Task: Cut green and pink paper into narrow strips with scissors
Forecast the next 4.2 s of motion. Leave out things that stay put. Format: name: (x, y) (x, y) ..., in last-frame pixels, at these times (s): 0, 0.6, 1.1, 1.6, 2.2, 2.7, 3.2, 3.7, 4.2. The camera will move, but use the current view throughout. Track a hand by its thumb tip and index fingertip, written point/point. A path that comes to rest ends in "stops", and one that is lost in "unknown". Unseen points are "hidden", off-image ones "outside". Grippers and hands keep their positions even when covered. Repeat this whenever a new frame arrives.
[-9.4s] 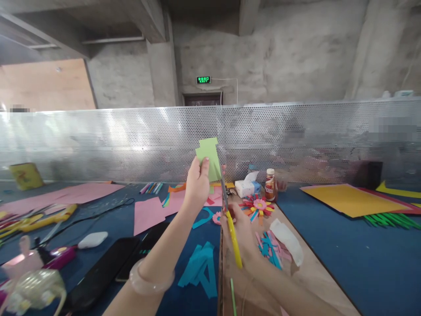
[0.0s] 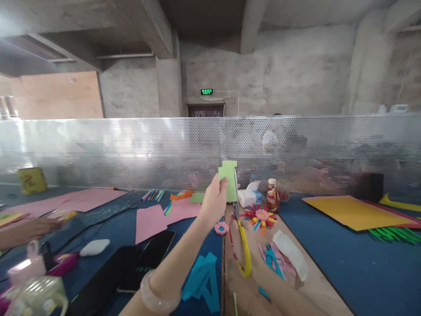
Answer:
scissors with red and yellow handles: hidden hidden (316, 221) (318, 228) (320, 236) (319, 240) (321, 240) (319, 241) (316, 242)
notched light green paper piece: (228, 181) (219, 174) (208, 232) (208, 235) (209, 238) stops
thin light green paper strip: hidden hidden (250, 251) (250, 250) (249, 249) (259, 245) (243, 253) (239, 296) outside
left hand: (228, 179)/(233, 178) (218, 171)/(223, 174) (208, 229)/(206, 226) (235, 239)/(239, 237) (239, 246)/(239, 246) (260, 250)/(260, 250) (252, 240)/(249, 241) (240, 298)/(238, 277) (252, 303)/(248, 303)

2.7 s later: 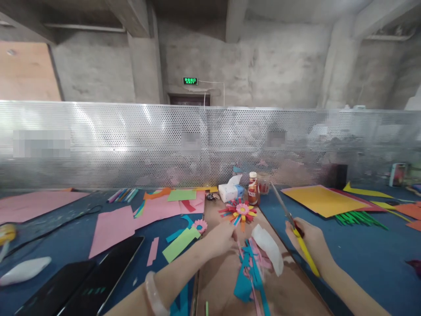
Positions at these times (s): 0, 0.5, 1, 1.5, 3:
scissors with red and yellow handles: (295, 231) (297, 231) (295, 232) (292, 233) (285, 229)
thin light green paper strip: (237, 241) (221, 252) (213, 301) outside outside
left hand: (238, 247)/(238, 246) (230, 238)/(228, 238) (212, 307)/(213, 281) (226, 310)/(222, 310) (191, 241)/(186, 228)

